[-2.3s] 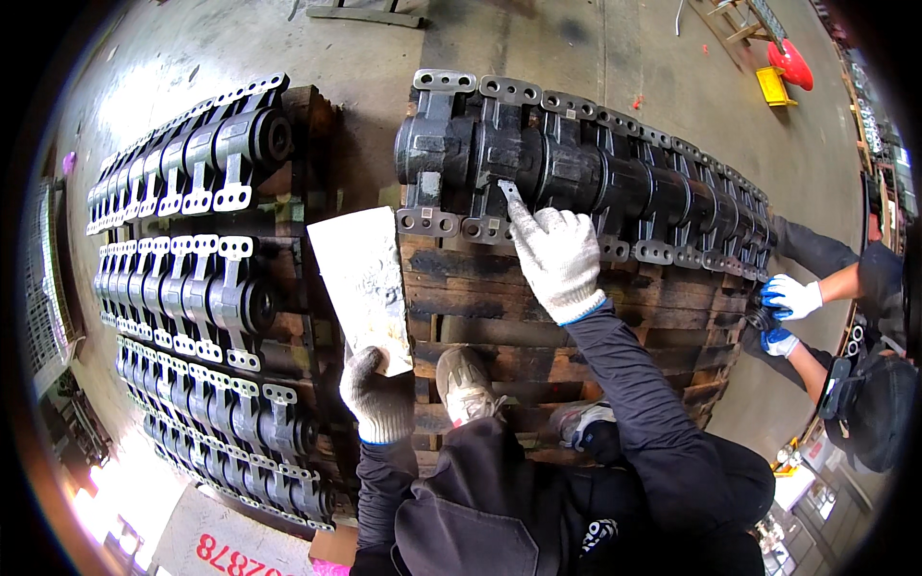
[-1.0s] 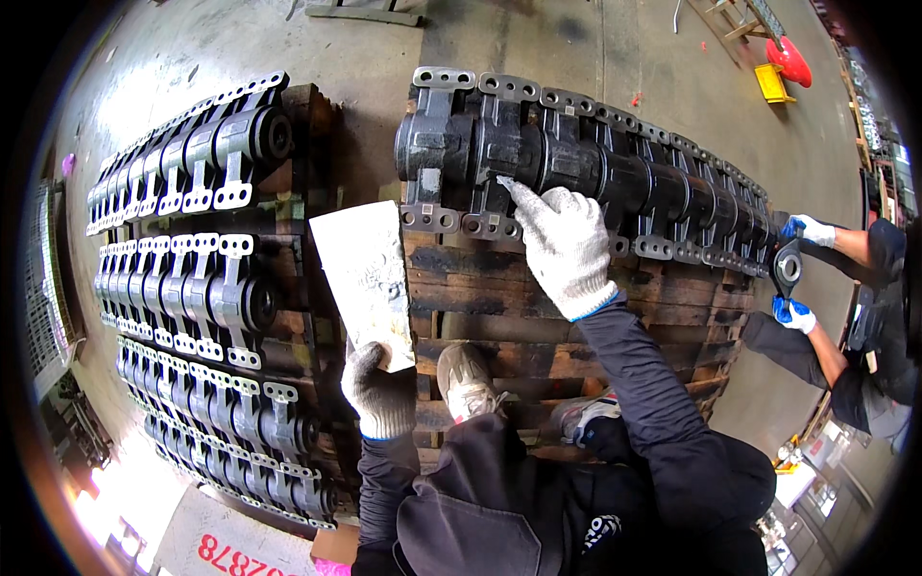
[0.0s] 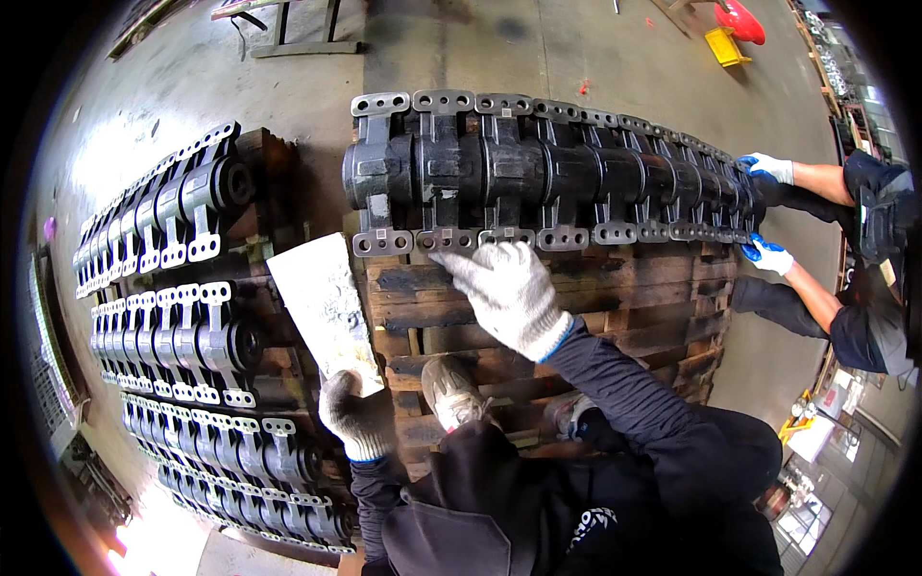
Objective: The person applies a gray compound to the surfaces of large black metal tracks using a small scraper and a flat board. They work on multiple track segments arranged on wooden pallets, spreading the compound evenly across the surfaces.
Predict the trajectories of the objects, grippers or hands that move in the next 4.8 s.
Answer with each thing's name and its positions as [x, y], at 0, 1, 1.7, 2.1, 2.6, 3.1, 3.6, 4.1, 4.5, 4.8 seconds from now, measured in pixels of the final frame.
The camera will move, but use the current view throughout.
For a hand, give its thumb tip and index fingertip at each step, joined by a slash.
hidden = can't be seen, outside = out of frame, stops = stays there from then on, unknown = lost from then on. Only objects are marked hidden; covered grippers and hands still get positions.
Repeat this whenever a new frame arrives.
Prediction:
flat yellow board with gray compound: [327, 310] [284, 311] [257, 311] [263, 299] [214, 280] [52, 257] [99, 185] hidden hidden outside
small metal scraper: [436, 258] [485, 305] [607, 340] [613, 345] [672, 325] [635, 299] [556, 282] [556, 305] [548, 309] [568, 324]
left hand: [338, 381]/[337, 362] [294, 375]/[303, 357] [305, 366]/[281, 356] [314, 354]/[286, 356] [234, 362]/[241, 330] unknown
right hand: [469, 277]/[448, 251] [499, 322]/[495, 305] [626, 345]/[617, 332] [631, 351]/[620, 338] [690, 336]/[682, 321] [641, 306]/[631, 292] [583, 288]/[566, 280] [578, 305]/[562, 299] [568, 311]/[552, 304] [592, 318]/[573, 316]

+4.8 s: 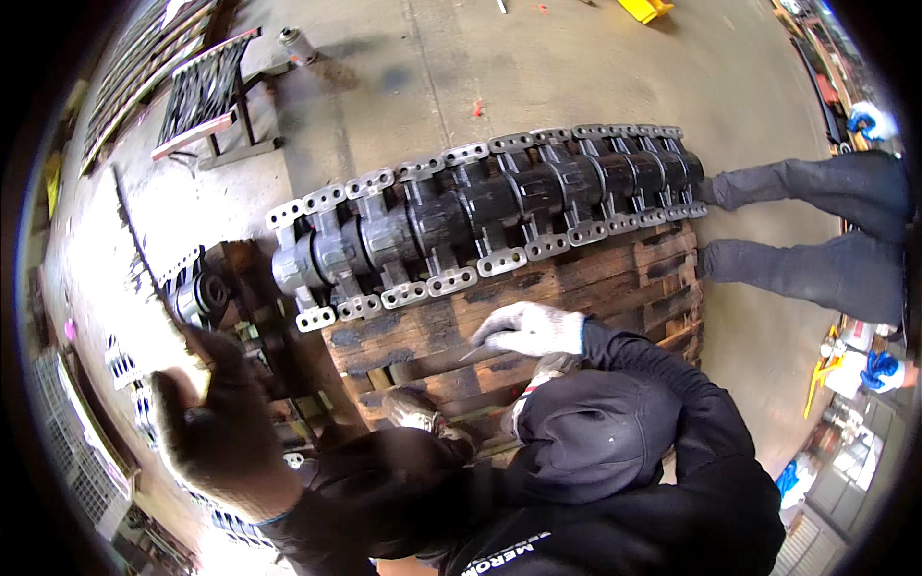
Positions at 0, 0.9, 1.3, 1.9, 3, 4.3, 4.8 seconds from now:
flat yellow board with gray compound: [144, 288] [370, 521] [447, 472] [481, 388] [228, 516] [729, 108] [622, 130]
small metal scraper: [473, 353] [499, 243] [511, 193] [497, 180] [439, 89] [436, 67] [451, 135]
left hand: [158, 380]/[165, 333] outside/[408, 529] [482, 551]/[467, 487] [525, 450]/[502, 406] outside/[274, 531] unknown
right hand: [492, 344]/[479, 344] [546, 354]/[535, 337] [531, 202]/[522, 189] [504, 176]/[504, 173] [450, 67]/[456, 77] [411, 40]/[404, 64] [438, 126]/[436, 141]

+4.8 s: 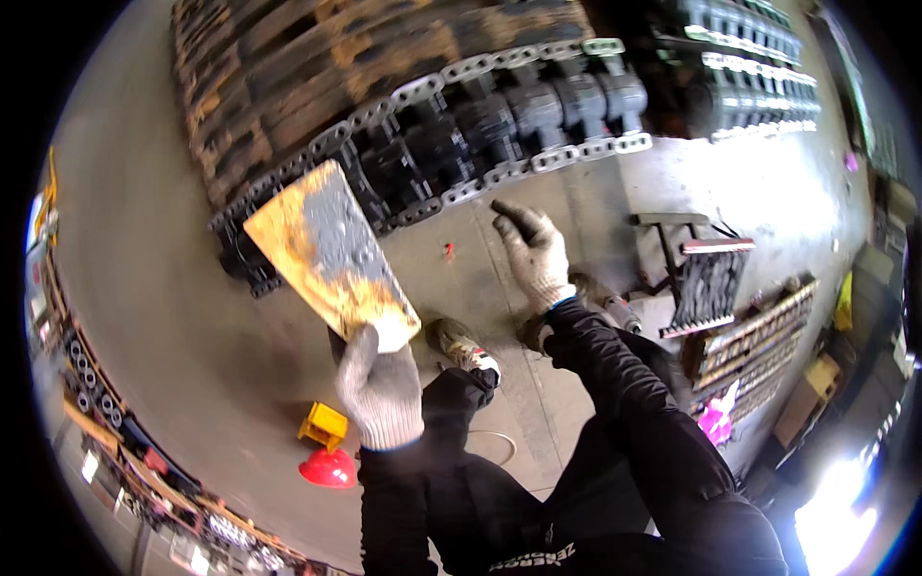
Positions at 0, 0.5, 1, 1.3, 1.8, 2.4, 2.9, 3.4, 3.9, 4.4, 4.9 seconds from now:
flat yellow board with gray compound: [331, 255] [269, 213] [277, 197] [256, 220] [238, 238] [228, 259] [230, 246] [240, 236] [240, 232] [238, 228] [246, 221]
small metal scraper: [490, 212] [467, 171] [463, 178] [461, 167] [459, 164] [460, 162] [455, 162] [456, 161] [456, 162] [444, 216] [453, 172]
left hand: [358, 337]/[344, 296] [301, 252]/[281, 219] [309, 232]/[290, 196] [286, 248]/[264, 212] [259, 267]/[243, 235] [251, 291]/[238, 255] [256, 280]/[244, 245] [264, 271]/[248, 238] [262, 272]/[251, 236] [266, 270]/[255, 233] [276, 264]/[264, 228]
right hand: [500, 223]/[499, 208] [483, 190]/[478, 172] [477, 197]/[475, 178] [475, 186]/[471, 169] [475, 185]/[467, 169] [473, 186]/[465, 167] [477, 185]/[462, 166] [480, 180]/[467, 163] [481, 184]/[463, 165] [465, 229]/[455, 218] [477, 187]/[465, 171]

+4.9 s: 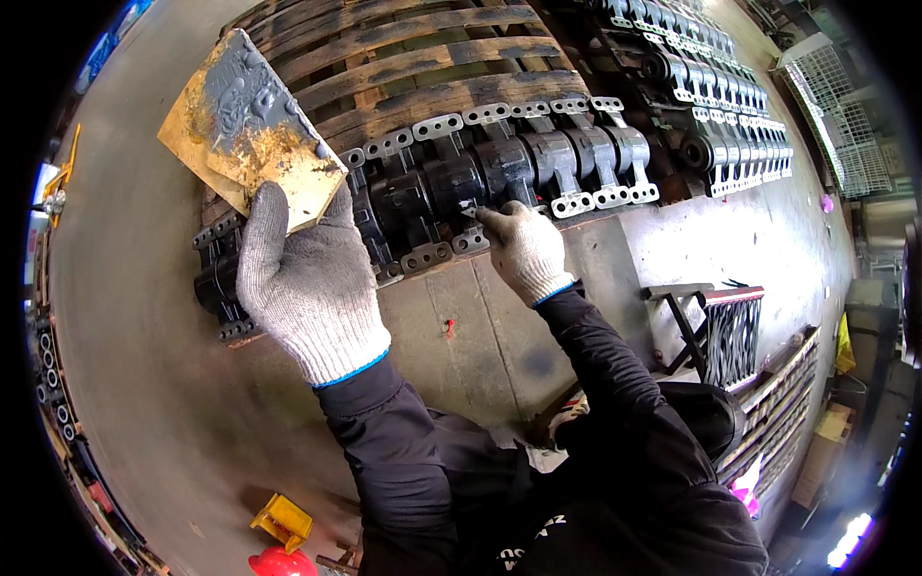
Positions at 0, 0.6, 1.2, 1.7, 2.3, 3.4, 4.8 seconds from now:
flat yellow board with gray compound: [251, 130] [268, 118] [335, 91] [584, 114] [624, 128] [564, 110] [550, 132]
small metal scraper: [471, 213] [456, 233] [535, 352] hidden hidden hidden [599, 142]
left hand: [260, 198]/[263, 158] [273, 195]/[279, 153] [352, 166]/[348, 128] [598, 194]/[601, 154] [634, 208]/[636, 166] [492, 155]/[529, 163] [488, 159]/[518, 142]
right hand: [496, 231]/[483, 214] [480, 249]/[469, 238] [570, 349]/[546, 347] [568, 355]/[567, 341] [576, 348]/[565, 331] [683, 183]/[683, 145] [615, 180]/[612, 142]

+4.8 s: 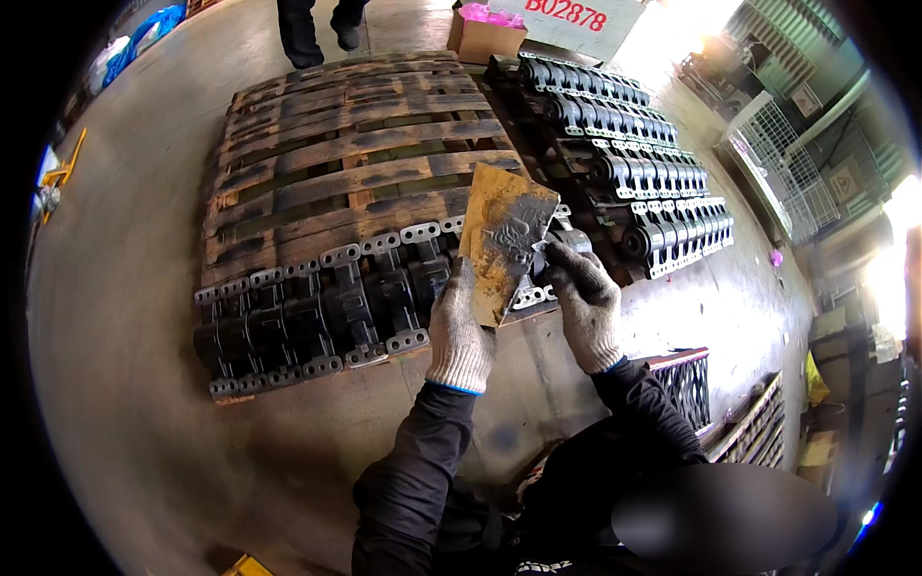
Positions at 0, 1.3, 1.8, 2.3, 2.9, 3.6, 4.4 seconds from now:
flat yellow board with gray compound: [506, 242] [501, 243] [537, 258] [550, 302] [568, 375] [613, 401] [605, 417]
small metal scraper: [540, 248] [534, 268] [601, 229] hidden hidden hidden hidden
left hand: [461, 262]/[482, 249] [456, 266]/[474, 255] [490, 279]/[502, 277] [509, 300]/[516, 305] [532, 372]/[527, 373] [817, 234]/[798, 226] [814, 268]/[789, 257]
right hand: [552, 274]/[550, 247] [548, 277]/[533, 288] [615, 258]/[606, 235] [627, 241]/[591, 250] [601, 312]/[584, 332] [679, 367]/[660, 387] [686, 379]/[673, 392]

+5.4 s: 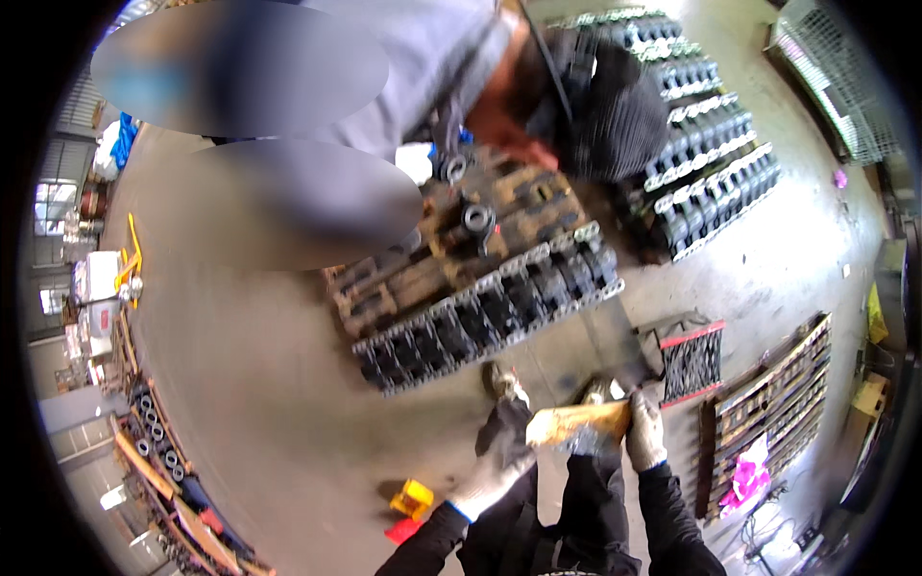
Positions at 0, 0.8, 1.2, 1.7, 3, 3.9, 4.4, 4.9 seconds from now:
flat yellow board with gray compound: [581, 428] [596, 441] [626, 405] [462, 478] [423, 471] [439, 494] [428, 462] [415, 470]
left hand: [534, 457]/[519, 429] [565, 452]/[557, 456] [589, 444]/[581, 444] [446, 515]/[462, 506] [402, 487]/[421, 479] [425, 511]/[446, 503] [412, 480]/[435, 471] [401, 482]/[423, 475]
right hand: [638, 394]/[622, 409] [654, 368]/[633, 363] [696, 316]/[675, 324] [720, 390]/[714, 382] unknown

